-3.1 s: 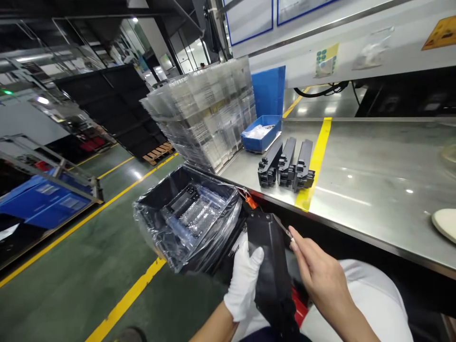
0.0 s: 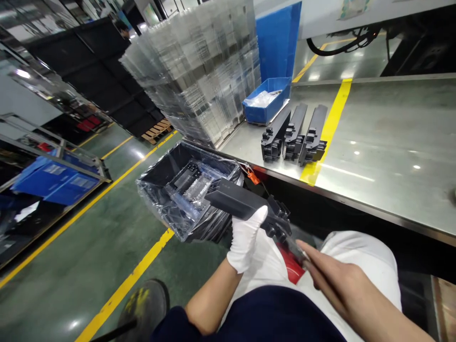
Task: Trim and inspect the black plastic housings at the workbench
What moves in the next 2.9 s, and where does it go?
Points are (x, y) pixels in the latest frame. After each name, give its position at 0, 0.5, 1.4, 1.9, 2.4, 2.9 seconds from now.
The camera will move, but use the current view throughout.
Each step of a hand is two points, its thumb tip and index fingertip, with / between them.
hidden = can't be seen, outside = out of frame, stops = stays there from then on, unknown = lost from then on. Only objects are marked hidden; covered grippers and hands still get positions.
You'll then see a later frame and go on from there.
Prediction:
thin metal trimming tool: (313, 266) (308, 261) (299, 253) (294, 255) stops
left hand: (264, 207)/(252, 197) (275, 216)/(258, 202) (278, 214)/(264, 202) (277, 214)/(264, 202) (265, 207)/(250, 195) (269, 214)/(251, 195)

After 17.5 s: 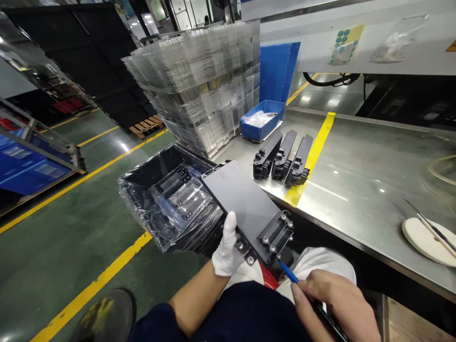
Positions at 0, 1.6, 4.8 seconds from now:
black plastic housing: (248, 209) (251, 209) (266, 219)
blue pen: (312, 301) (318, 295) (364, 316)
left hand: (230, 211)/(256, 206) (235, 215)/(260, 211) (267, 218)/(255, 196)
right hand: (298, 282)/(298, 302) (297, 272)/(299, 283) (331, 284)/(336, 293)

